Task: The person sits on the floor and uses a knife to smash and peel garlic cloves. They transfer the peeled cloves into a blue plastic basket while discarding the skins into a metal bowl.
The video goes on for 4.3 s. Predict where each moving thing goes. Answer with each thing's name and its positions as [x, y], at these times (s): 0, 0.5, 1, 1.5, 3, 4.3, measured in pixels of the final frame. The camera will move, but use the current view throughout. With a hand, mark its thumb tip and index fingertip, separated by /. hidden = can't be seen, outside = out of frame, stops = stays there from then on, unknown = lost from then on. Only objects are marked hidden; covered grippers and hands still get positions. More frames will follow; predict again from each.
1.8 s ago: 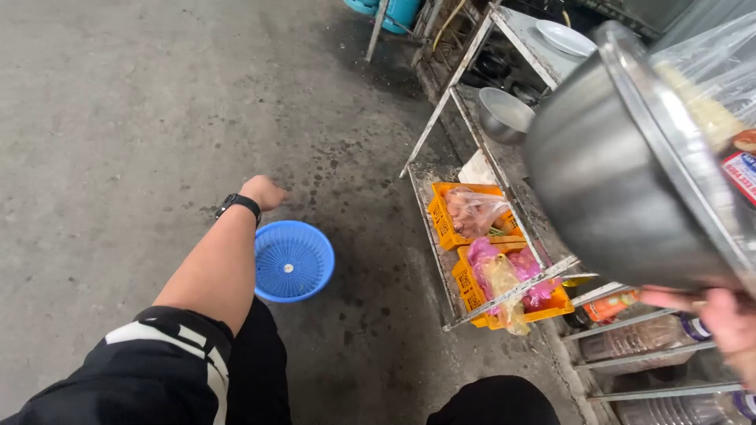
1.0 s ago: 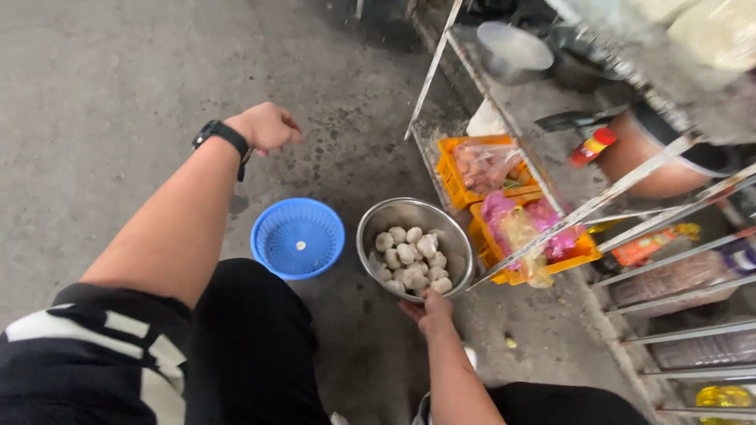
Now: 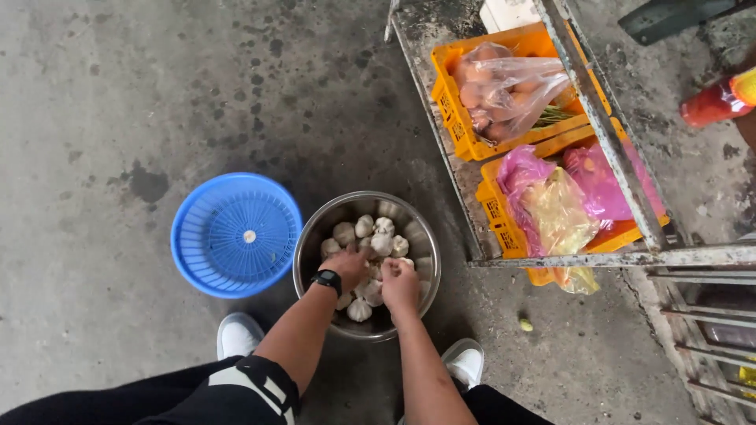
white garlic bulb: [393, 268] [386, 256] [386, 277] [384, 269] [379, 254] [377, 259]
left hand: [358, 271]/[357, 265] [386, 252]/[383, 240] [390, 281]/[388, 270] [384, 272]/[383, 280] [375, 255]/[371, 254] [368, 255]/[373, 260]
right hand: [385, 264]/[385, 265] [393, 241]/[383, 247] [391, 257]/[394, 259] [392, 268]/[383, 272] [392, 249]/[379, 266] [375, 257]/[374, 263]

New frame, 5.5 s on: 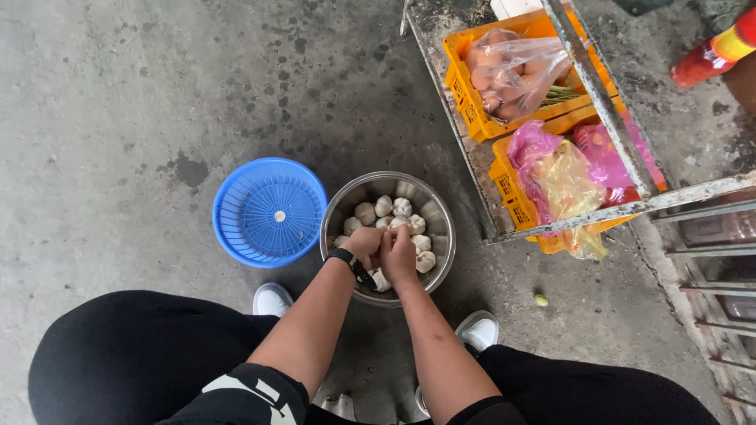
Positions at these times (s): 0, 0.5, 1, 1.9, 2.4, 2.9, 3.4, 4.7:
cleaver with dark handle: outside outside outside outside outside outside outside [422, 271]
garlic clove: hidden hidden hidden hidden hidden hidden [381, 239] [366, 240]
left hand: [384, 228]/[379, 243] [391, 219]/[394, 230] [386, 231]/[385, 238] [370, 249]/[369, 244] [376, 245]/[378, 246] [374, 243]/[378, 251] [385, 246]/[384, 244] [375, 248]/[376, 253]
right hand: [389, 229]/[390, 235] [398, 224]/[403, 232] [399, 225]/[398, 229] [425, 196]/[427, 193] outside outside outside [413, 267]/[417, 235]

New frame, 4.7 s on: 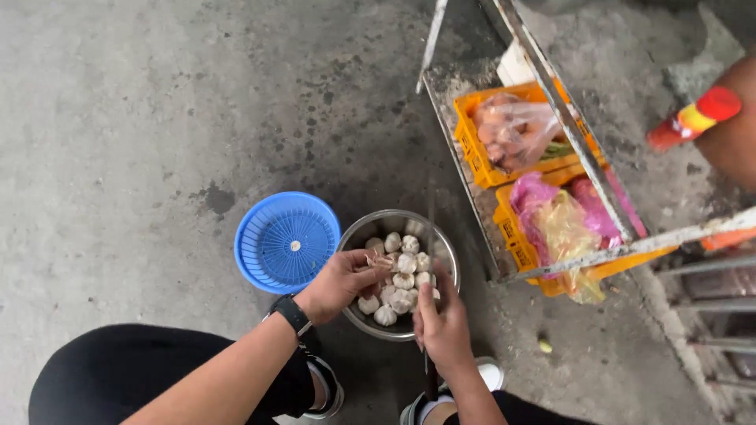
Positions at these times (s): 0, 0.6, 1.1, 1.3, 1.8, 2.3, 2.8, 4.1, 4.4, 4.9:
cleaver with dark handle: [430, 289] [388, 274] [402, 278] [406, 280] [408, 274] [407, 274] [404, 272] [397, 278] [399, 281] [408, 277]
left hand: [388, 270]/[389, 275] [381, 274]/[373, 279] [389, 270]/[370, 279] [385, 266]/[370, 275] [392, 262]/[392, 271] [395, 268]/[396, 273] [389, 266]/[395, 270] [388, 267]/[384, 254] [389, 266]/[385, 255] [388, 249]/[380, 246]
right hand: [422, 288]/[427, 261] [390, 297]/[392, 264] [405, 283]/[389, 282] [415, 272]/[390, 286] [411, 272]/[396, 310] [413, 274]/[392, 286] [408, 264]/[397, 300] [395, 286]/[397, 264] [402, 282]/[395, 263] [414, 272]/[399, 300]

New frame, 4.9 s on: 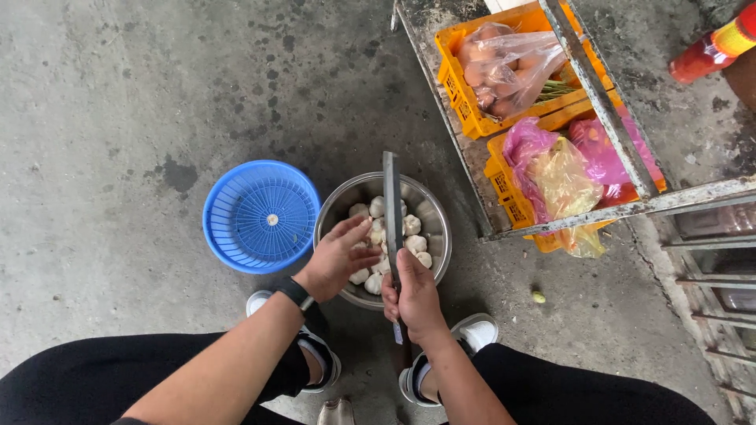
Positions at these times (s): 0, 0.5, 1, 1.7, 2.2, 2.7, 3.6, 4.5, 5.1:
cleaver with dark handle: [396, 257] [402, 251] [405, 259] [394, 258] [390, 258] [405, 251] [407, 270] [420, 280] [408, 257]
garlic clove: [366, 240] [374, 236] [371, 237] [375, 234] [374, 230] [372, 236] [287, 188] stops
garlic clove: hidden hidden hidden hidden hidden hidden hidden [376, 236] [384, 261]
left hand: [371, 222]/[362, 217] [376, 239]/[382, 231] [381, 248]/[377, 233] [381, 245]/[382, 230] [379, 230]/[381, 226] [372, 235]/[382, 223] [367, 239]/[367, 241] [382, 236]/[381, 251] [383, 261]/[391, 266]
right hand: [402, 248]/[388, 280] [407, 246]/[393, 263] [408, 245]/[395, 273] [398, 247]/[380, 266] [395, 254]/[380, 247] [411, 247]/[393, 260] [408, 249]/[398, 252] [423, 254]/[415, 246] [395, 249]/[394, 245]

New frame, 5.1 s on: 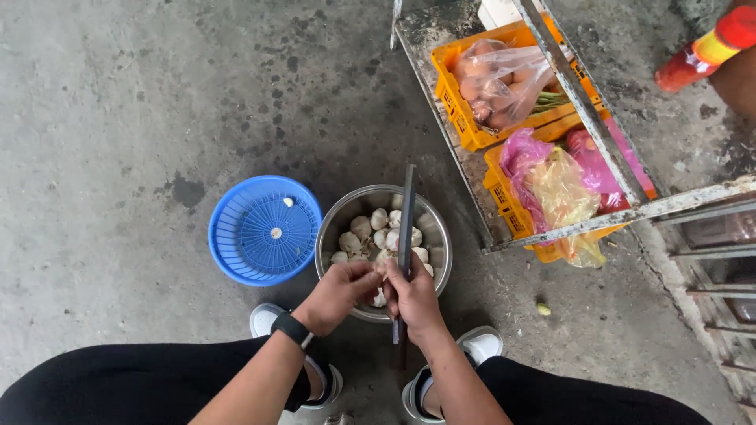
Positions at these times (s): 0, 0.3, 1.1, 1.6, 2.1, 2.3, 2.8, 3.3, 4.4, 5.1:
cleaver with dark handle: [403, 266] [385, 284] [369, 259] [390, 261] [392, 261] [405, 260] [388, 277] [377, 267] stops
garlic clove: [379, 270] [360, 244] [368, 245] [373, 245] [372, 247] [364, 240] [357, 237] [364, 246] stops
left hand: [379, 270]/[387, 275] [363, 246]/[367, 250] [372, 246]/[373, 245] [370, 244]/[376, 246] [372, 245]/[379, 237] [357, 237]/[365, 231] [357, 237]/[364, 233] [371, 246]/[376, 252] [370, 248]/[369, 245] [368, 247]/[370, 246]
right hand: [390, 258]/[390, 254] [387, 267]/[371, 264] [373, 279]/[379, 247] [403, 249]/[384, 295] [405, 248]/[391, 285] [416, 247]/[398, 281] [390, 262]/[388, 248] [371, 275]/[371, 250] [386, 260]/[378, 293] [387, 257]/[377, 288]

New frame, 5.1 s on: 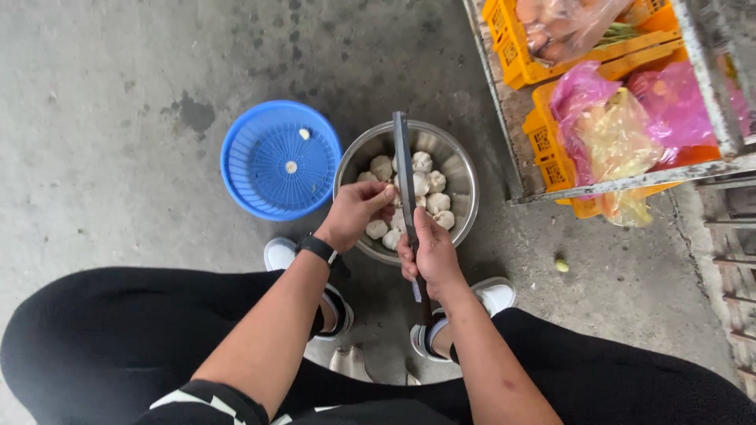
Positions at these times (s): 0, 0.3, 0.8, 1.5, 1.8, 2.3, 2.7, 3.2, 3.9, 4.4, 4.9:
cleaver with dark handle: [410, 215] [418, 214] [410, 216] [412, 215] [418, 217] [428, 220] [425, 226] [411, 213] [410, 215] [420, 214] [426, 230]
garlic clove: [391, 189] [399, 189] [395, 192] [397, 190] [399, 197] [387, 191] [335, 164] [396, 184] [403, 191] [399, 189] [264, 201]
left hand: [395, 191]/[396, 189] [396, 191]/[403, 190] [395, 191]/[398, 192] [397, 190]/[401, 188] [396, 193]/[404, 188] [385, 190]/[384, 180] [335, 167]/[334, 159] [390, 184]/[395, 173] [397, 187]/[404, 177] [393, 185]/[399, 179] [356, 173]/[350, 169]
right hand: [419, 202]/[406, 234] [427, 197]/[411, 230] [418, 204]/[403, 236] [422, 204]/[402, 225] [427, 203]/[409, 221] [436, 205]/[421, 226] [432, 205]/[418, 224] [422, 207]/[403, 203] [420, 211]/[407, 194] [430, 206]/[409, 214] [440, 201]/[416, 237]

